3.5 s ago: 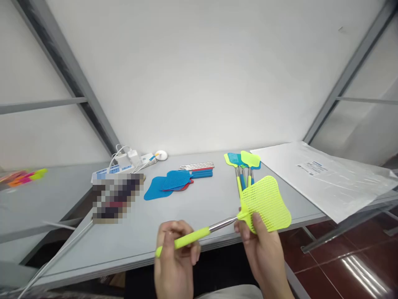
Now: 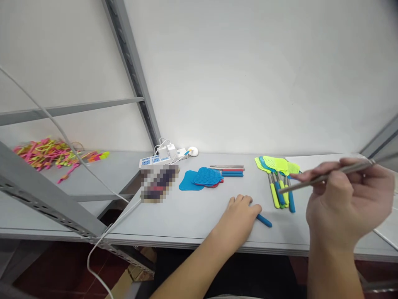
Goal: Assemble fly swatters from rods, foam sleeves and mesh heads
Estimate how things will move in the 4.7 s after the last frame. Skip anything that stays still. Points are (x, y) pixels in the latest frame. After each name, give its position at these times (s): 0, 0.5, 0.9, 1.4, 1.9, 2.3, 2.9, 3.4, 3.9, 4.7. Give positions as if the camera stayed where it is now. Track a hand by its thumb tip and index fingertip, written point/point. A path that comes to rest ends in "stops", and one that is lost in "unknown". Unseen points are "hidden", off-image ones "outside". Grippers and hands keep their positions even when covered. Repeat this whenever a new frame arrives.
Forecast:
blue foam sleeve: (259, 217) (250, 222) (203, 207) (207, 222) (206, 220) (209, 226) (202, 228) (198, 226) (206, 223) (179, 205)
telescopic metal rod: (330, 176) (328, 227) (290, 227) (268, 218) (269, 218) (268, 220) (232, 234) (227, 228) (227, 220) (181, 192)
left hand: (243, 216)/(257, 217) (247, 226)/(255, 223) (191, 214)/(187, 208) (215, 227)/(219, 220) (212, 223)/(222, 211) (215, 229)/(227, 216) (188, 206)/(197, 209) (175, 204)/(185, 202) (191, 208)/(198, 205) (178, 204)/(183, 210)
right hand: (328, 174)/(345, 164) (317, 224)/(334, 221) (286, 221)/(283, 217) (266, 218)/(256, 212) (277, 215)/(267, 213) (279, 215)/(270, 215) (240, 232)/(231, 234) (244, 221)/(232, 227) (236, 211)/(224, 218) (205, 188)/(203, 179)

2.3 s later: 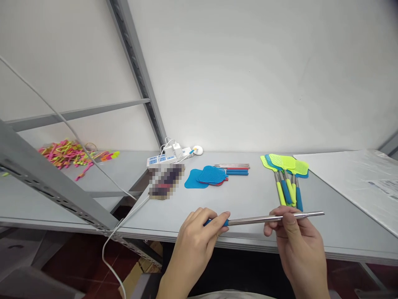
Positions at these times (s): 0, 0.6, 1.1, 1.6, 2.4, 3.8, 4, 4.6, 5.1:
blue foam sleeve: (213, 223) (207, 224) (204, 221) (209, 217) (177, 203) (228, 234) (227, 235) (227, 236) (225, 238)
telescopic metal rod: (274, 218) (236, 230) (231, 224) (230, 216) (184, 190) (244, 227) (242, 227) (243, 229) (245, 230)
blue mesh swatter head: (213, 174) (213, 174) (213, 174) (213, 174) (212, 174) (304, 207) (309, 208) stops
left hand: (220, 226)/(231, 213) (193, 203)/(202, 206) (181, 201)/(190, 199) (195, 205)/(202, 202) (184, 201)/(188, 207) (229, 238)/(234, 230) (227, 238)/(233, 229) (226, 239)/(232, 232) (227, 241)/(232, 235)
right hand: (284, 213)/(276, 214) (244, 230)/(236, 231) (248, 218)/(236, 224) (240, 209)/(228, 215) (210, 186)/(208, 177) (315, 216)/(312, 216) (320, 217)/(318, 219) (318, 220)/(318, 222) (319, 221)/(320, 219)

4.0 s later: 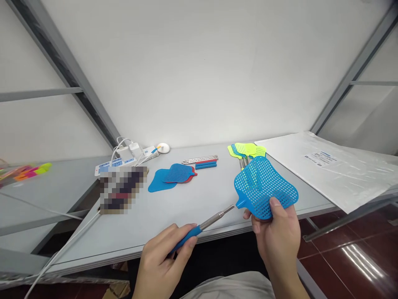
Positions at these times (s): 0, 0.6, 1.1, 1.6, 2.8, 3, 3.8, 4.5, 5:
blue foam sleeve: (185, 239) (185, 241) (184, 243) (185, 245) (161, 238) (162, 245) (130, 245) (70, 254) (99, 242)
telescopic metal rod: (206, 224) (206, 226) (205, 228) (206, 229) (197, 228) (195, 234) (206, 227) (201, 214) (237, 215)
blue mesh swatter head: (265, 189) (266, 190) (266, 190) (263, 190) (260, 214) (259, 216) (298, 209) (317, 185) (347, 186)
left hand: (192, 239)/(198, 229) (191, 241)/(196, 232) (191, 243)/(196, 235) (192, 244)/(199, 235) (189, 233)/(195, 222) (204, 230)/(214, 226) (171, 225)/(185, 227) (121, 232)/(139, 228) (138, 229)/(156, 226)
right hand: (269, 196)/(269, 198) (268, 199)/(269, 200) (269, 200)/(270, 198) (252, 201)/(250, 209) (231, 217)/(225, 231) (218, 226)/(215, 234) (228, 217)/(221, 216) (268, 190)/(259, 192) (242, 208)/(234, 211)

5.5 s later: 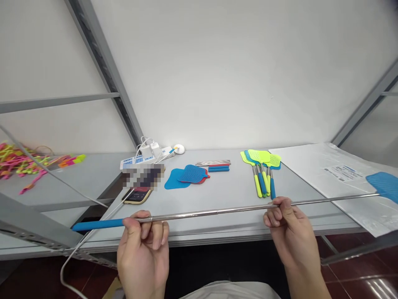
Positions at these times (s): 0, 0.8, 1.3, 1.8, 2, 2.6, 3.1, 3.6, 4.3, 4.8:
blue foam sleeve: (98, 224) (139, 217) (151, 214) (170, 214) (179, 220) (152, 220) (185, 225) (172, 224) (208, 222) (251, 186)
telescopic metal rod: (233, 209) (228, 212) (253, 212) (262, 226) (259, 236) (228, 217) (224, 227) (213, 219) (233, 214) (258, 174)
blue mesh swatter head: (385, 186) (362, 202) outside outside (395, 262) (358, 214) (308, 230) (283, 206) (285, 198) (270, 148)
left hand: (131, 216)/(145, 216) (182, 206)/(194, 210) (186, 209)/(199, 210) (203, 214)/(214, 211) (211, 220)/(226, 220) (185, 212)/(193, 213) (225, 225)/(234, 227) (206, 217)/(215, 216) (201, 216)/(208, 221) (259, 177)/(256, 185)
right hand: (283, 199)/(275, 202) (249, 205)/(241, 209) (255, 211)/(251, 211) (242, 225)/(242, 219) (233, 233)/(239, 232) (274, 213)/(274, 216) (233, 232)/(235, 230) (277, 209)/(276, 205) (283, 198)/(281, 202) (311, 200)/(305, 190)

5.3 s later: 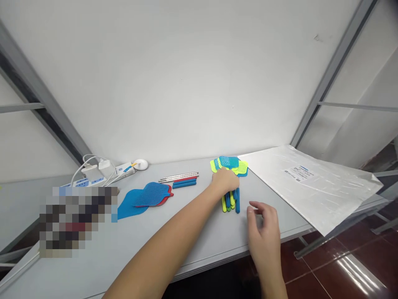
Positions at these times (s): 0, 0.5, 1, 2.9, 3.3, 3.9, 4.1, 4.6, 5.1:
blue foam sleeve: (222, 199) (230, 194) stops
blue foam sleeve: (185, 184) (185, 184) (185, 184) (167, 196) (171, 200) (174, 206) (179, 205) (172, 210) (172, 207)
telescopic metal rod: (178, 177) (178, 177) (178, 177) (203, 187) (199, 166) (182, 176) (173, 181) (156, 188) (161, 187)
right hand: (251, 210)/(250, 205) (233, 192)/(239, 187) (231, 193)/(232, 195) (199, 185)/(198, 187) (200, 163)/(196, 171) (187, 172)/(184, 178) (175, 180)/(171, 187) (155, 188)/(152, 199) (159, 188)/(156, 200)

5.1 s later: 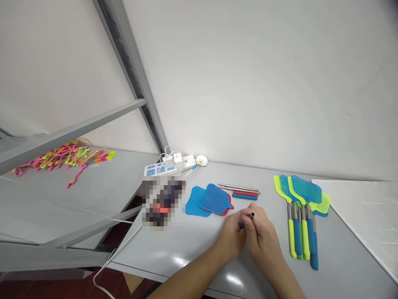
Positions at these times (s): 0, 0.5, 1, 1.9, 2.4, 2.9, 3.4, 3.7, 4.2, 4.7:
blue foam sleeve: (241, 224) (243, 224) (237, 251) (200, 236) (186, 235) (184, 243) (226, 249) (228, 249) (229, 250) (237, 261)
telescopic metal rod: (248, 218) (263, 219) (261, 260) (207, 228) (191, 219) (190, 225) (242, 239) (242, 240) (244, 240) (254, 251)
blue mesh swatter head: (215, 199) (215, 199) (215, 199) (215, 199) (213, 198) (223, 205) (303, 219) (294, 221) (297, 219) (312, 227)
left hand: (255, 218)/(255, 228) (257, 226)/(248, 230) (216, 221)/(239, 233) (206, 235)/(205, 252) (190, 229)/(194, 245) (190, 238)/(194, 251) (238, 246)/(231, 261) (239, 248)/(239, 256) (240, 250)/(242, 255) (249, 264)/(251, 262)
right hand: (245, 217)/(240, 227) (271, 218)/(267, 217) (277, 268)/(262, 262) (211, 225)/(208, 221) (210, 216)/(211, 197) (233, 211)/(228, 207) (308, 229)/(302, 244) (300, 228)/(291, 241) (302, 230)/(293, 247) (291, 234)/(293, 253)

